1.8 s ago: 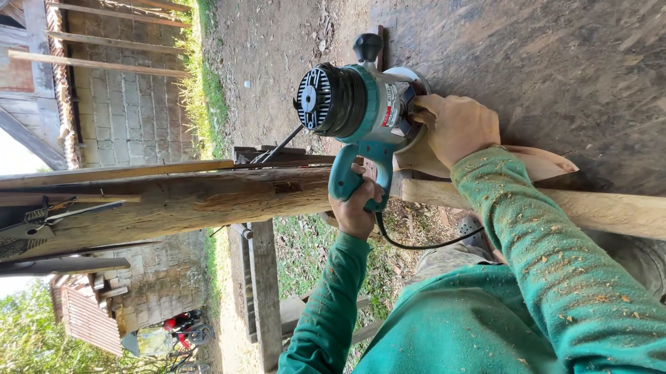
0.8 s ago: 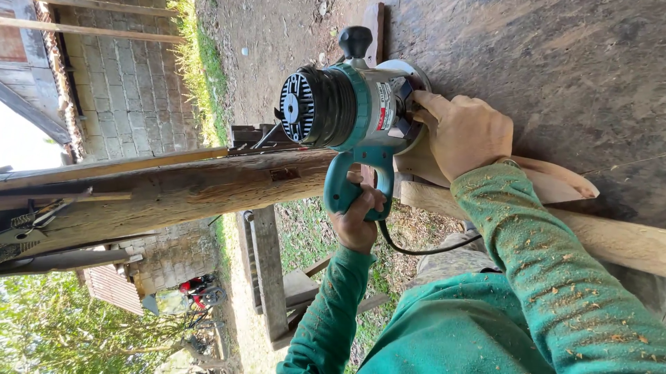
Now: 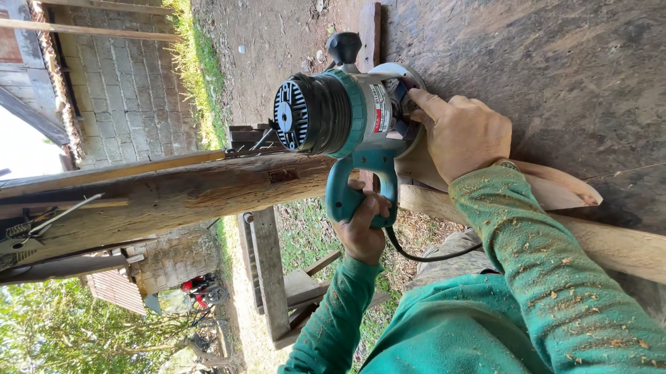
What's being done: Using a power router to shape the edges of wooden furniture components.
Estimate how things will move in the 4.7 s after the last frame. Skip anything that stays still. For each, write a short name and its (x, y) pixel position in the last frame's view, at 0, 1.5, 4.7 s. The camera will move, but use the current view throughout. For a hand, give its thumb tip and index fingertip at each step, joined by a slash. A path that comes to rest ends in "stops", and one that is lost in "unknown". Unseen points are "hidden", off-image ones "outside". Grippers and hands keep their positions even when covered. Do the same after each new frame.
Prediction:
curved wooden furniture piece: (529, 182) (502, 198) (386, 188)
left hand: (373, 200)/(362, 186) (358, 203)/(351, 187) unknown
right hand: (419, 112)/(417, 93) (410, 123)/(408, 110) (391, 198)/(414, 167)

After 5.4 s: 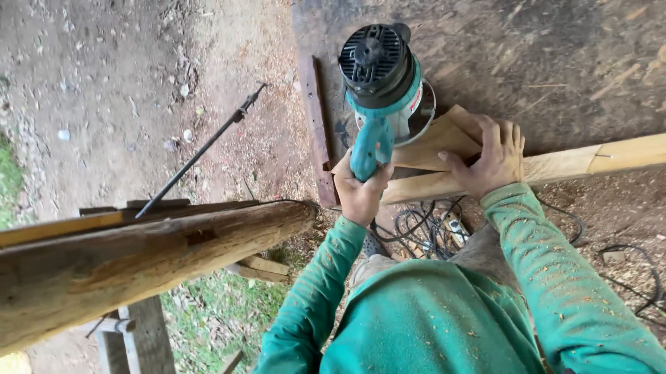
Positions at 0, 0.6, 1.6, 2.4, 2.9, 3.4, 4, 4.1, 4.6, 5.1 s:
teal power router: (383, 91) (400, 110) (412, 118) (418, 121) (415, 120) (413, 124) (399, 128) (398, 129) (385, 136) (374, 142)
curved wooden furniture piece: (439, 143) (444, 156) (438, 170) (439, 175) (438, 176) (452, 168) (450, 162) (448, 161) (443, 160) (440, 156)
left hand: (391, 166)/(380, 151) (384, 188)/(379, 174) (380, 191)/(378, 175) (384, 196)/(385, 177) (380, 196)/(382, 176) (376, 197)/(378, 179) (372, 202)/(371, 184) (371, 204)/(371, 187) (363, 210)/(363, 193) (351, 216)/(352, 201)
right hand: (443, 155)/(474, 118) (441, 153)/(448, 118) (446, 155)/(450, 135) (455, 159)/(453, 139) (453, 161)/(451, 142) (444, 180)/(451, 141) (446, 180)/(457, 133) stops

